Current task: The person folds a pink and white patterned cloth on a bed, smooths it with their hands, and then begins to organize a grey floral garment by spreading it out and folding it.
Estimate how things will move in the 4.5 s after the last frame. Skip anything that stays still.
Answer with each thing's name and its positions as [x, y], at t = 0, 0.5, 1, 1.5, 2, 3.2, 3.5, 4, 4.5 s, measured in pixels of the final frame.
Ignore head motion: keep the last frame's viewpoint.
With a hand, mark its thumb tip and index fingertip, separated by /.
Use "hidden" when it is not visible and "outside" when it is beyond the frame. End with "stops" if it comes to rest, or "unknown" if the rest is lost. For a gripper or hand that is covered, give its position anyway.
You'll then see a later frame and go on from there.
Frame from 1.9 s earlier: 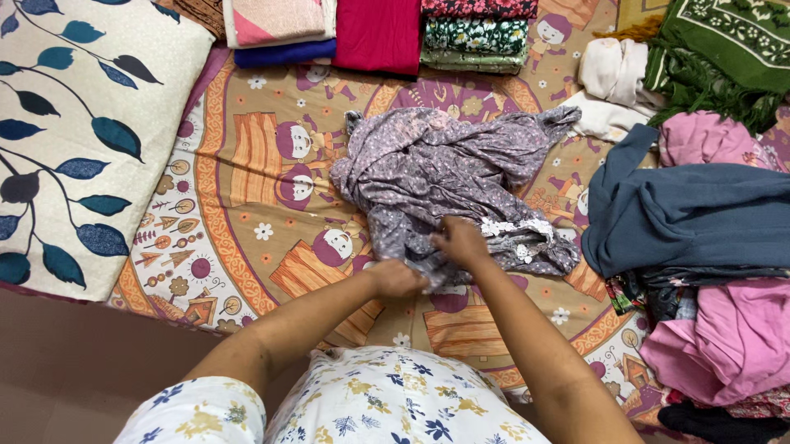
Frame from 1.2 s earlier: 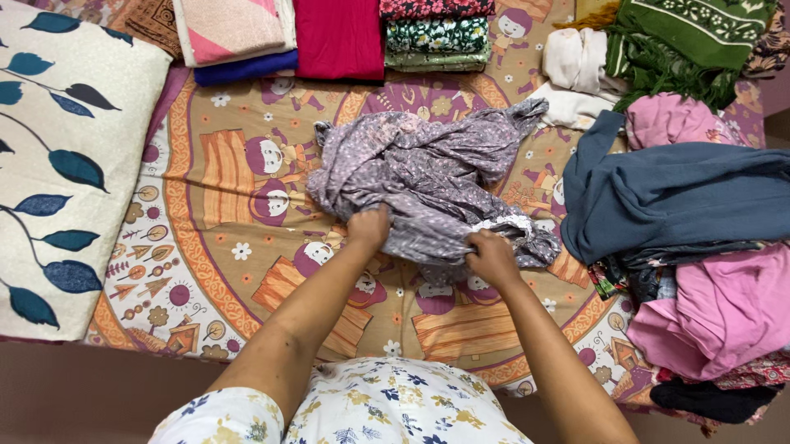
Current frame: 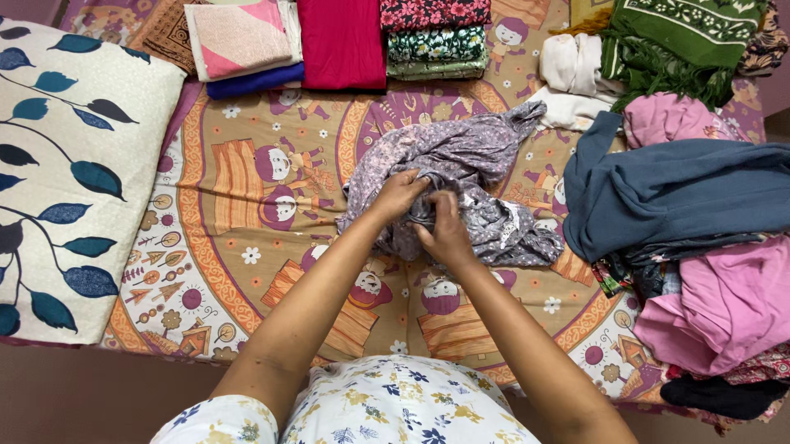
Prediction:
left hand: [427, 180]/[428, 179] [435, 156]/[424, 144] [415, 247]/[429, 225] [425, 206]/[439, 173] [420, 213]/[428, 182] [434, 227]/[435, 198] [432, 230]/[433, 200] [433, 232]/[435, 203] [430, 238]/[432, 210]
right hand: [417, 222]/[430, 198] [457, 232]/[459, 230] [468, 249]/[469, 232] [446, 220]/[459, 180] [442, 219]/[450, 183] [438, 226]/[453, 191] [439, 231]/[449, 195] [442, 237]/[448, 204] [461, 220]/[455, 216]

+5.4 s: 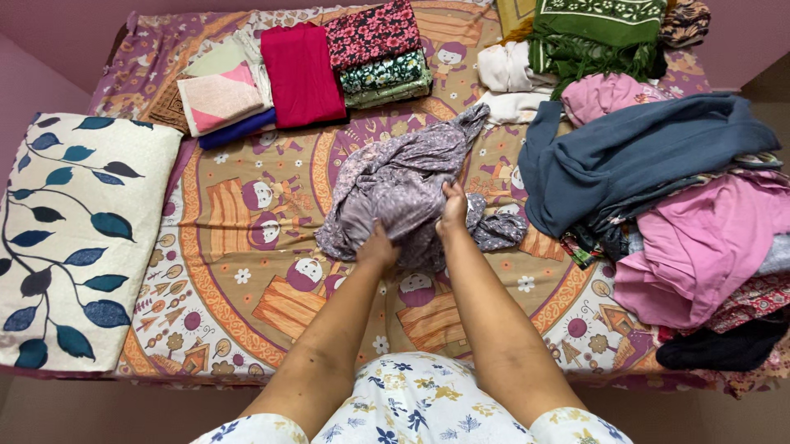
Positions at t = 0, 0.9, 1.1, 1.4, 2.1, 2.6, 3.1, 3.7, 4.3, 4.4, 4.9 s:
grey-purple floral garment with white lace neckline: [407, 191] [413, 190] [409, 200] [409, 213] [405, 201] [394, 191] [392, 194] [394, 193] [394, 193] [395, 194] [403, 202]
left hand: [395, 247]/[375, 220] [372, 229]/[373, 219] [370, 279]/[376, 267] [385, 271]/[383, 260] [358, 191]/[353, 182] [342, 178]/[329, 168] [398, 197]/[402, 203] [405, 213]/[410, 213] [408, 195]/[408, 208] [402, 187]/[404, 207] [433, 211]/[444, 221]
right hand: [443, 182]/[440, 175] [494, 174]/[486, 173] [463, 230]/[471, 225] [474, 230]/[470, 232] [510, 204]/[504, 208] [473, 166]/[462, 159] [427, 209]/[427, 199] [419, 217]/[416, 209] [405, 220]/[402, 211] [400, 220]/[397, 211] [416, 220]/[413, 207]

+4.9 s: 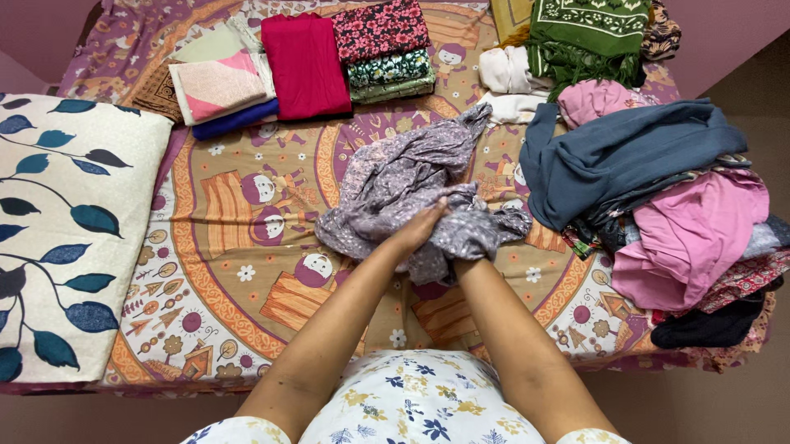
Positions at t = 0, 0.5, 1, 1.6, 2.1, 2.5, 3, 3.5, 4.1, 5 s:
grey-purple floral garment with white lace neckline: [417, 197] [419, 200] [420, 199] [413, 200] [379, 193] [376, 190] [381, 190] [381, 189] [381, 191] [382, 198]
left hand: [451, 207]/[456, 217] [459, 219]/[461, 218] [422, 217]/[425, 210] [381, 192]/[364, 180] [430, 183]/[413, 168] [410, 182]/[416, 180] [401, 208]/[390, 190] [409, 192]/[418, 201] [435, 194]/[416, 186] [352, 195]/[351, 199]
right hand: [431, 215]/[426, 203] [438, 223]/[432, 210] [433, 220]/[428, 204] [440, 228]/[435, 214] [491, 151]/[499, 137] [452, 185]/[467, 145] [439, 223]/[436, 158] [459, 182]/[466, 187] [458, 170]/[450, 169] [437, 238]/[445, 217]

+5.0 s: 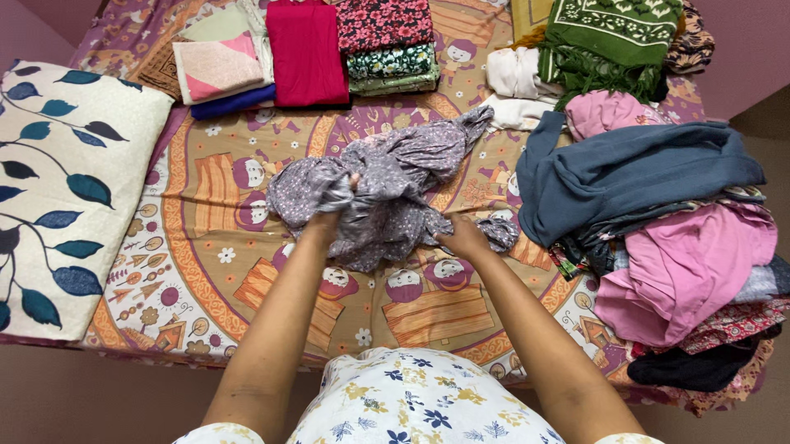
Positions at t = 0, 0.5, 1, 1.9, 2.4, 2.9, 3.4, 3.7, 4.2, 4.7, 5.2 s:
grey-purple floral garment with white lace neckline: [383, 191] [355, 197] [357, 188] [424, 99] [418, 133] [395, 185] [395, 171] [390, 176] [395, 174] [405, 173] [408, 210]
left hand: [353, 185]/[352, 189] [297, 208]/[275, 197] [380, 198]/[367, 194] [279, 43]/[277, 26] [273, 176]/[270, 151] [287, 239]/[288, 233] [338, 204]/[337, 191] [318, 187]/[318, 176] [311, 198]/[309, 195] [313, 246]/[314, 234] [287, 271]/[284, 264]
right hand: [435, 236]/[445, 216] [430, 256]/[436, 236] [426, 258]/[435, 232] [685, 37]/[706, 18] [538, 205]/[542, 207] [481, 275]/[485, 269] [459, 249]/[449, 227] [465, 248]/[453, 229] [456, 237]/[451, 223] [491, 191]/[493, 193] [484, 314]/[478, 301]

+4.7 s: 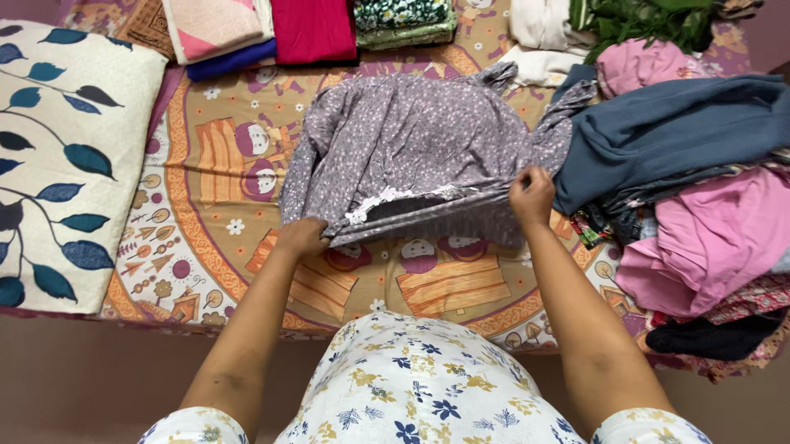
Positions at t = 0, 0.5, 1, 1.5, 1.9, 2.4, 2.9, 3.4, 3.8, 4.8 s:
grey-purple floral garment with white lace neckline: [420, 158] [424, 195] [411, 166] [395, 196] [479, 123] [604, 11] [474, 143] [463, 145] [462, 146] [433, 164]
left hand: [325, 239]/[325, 226] [300, 263]/[296, 255] [317, 212]/[299, 182] [330, 251]/[325, 221] [376, 45]/[369, 9] unknown
right hand: [517, 176]/[519, 178] [505, 305]/[499, 289] [509, 235]/[509, 208] [469, 287]/[457, 263] [621, 158]/[647, 131] [726, 127]/[737, 91] [464, 281]/[462, 270] [436, 278]/[443, 267] [422, 262]/[412, 243] [405, 286]/[394, 263]

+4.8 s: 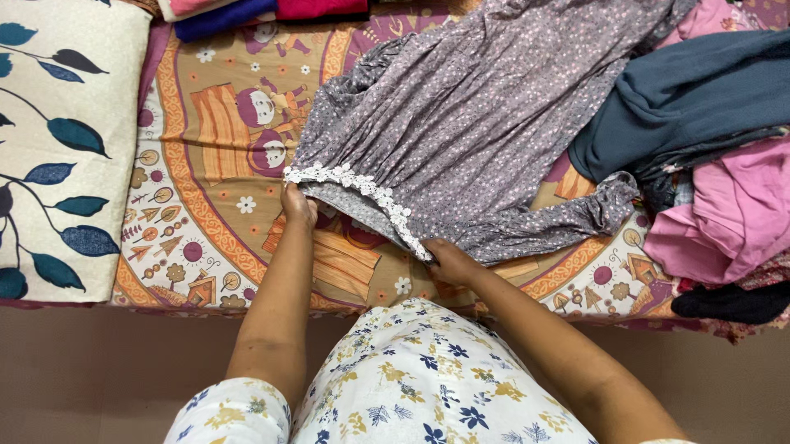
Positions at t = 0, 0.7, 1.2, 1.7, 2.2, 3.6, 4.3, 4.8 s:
grey-purple floral garment with white lace neckline: [463, 130] [470, 135] [478, 140] [484, 130] [543, 71] [464, 133] stops
left hand: [295, 179]/[294, 166] [312, 195]/[305, 189] [444, 290]/[454, 263] [434, 252]/[429, 242] [354, 110]/[365, 102] [393, 274]/[416, 234] [359, 253]/[384, 234] [377, 262]/[387, 231]
right hand: [433, 265]/[421, 240] [458, 277]/[463, 255] [571, 247]/[587, 245] [606, 210]/[613, 211] [691, 94]/[718, 83] [576, 255]/[599, 235] [618, 269]/[629, 248] [616, 226]/[625, 226]

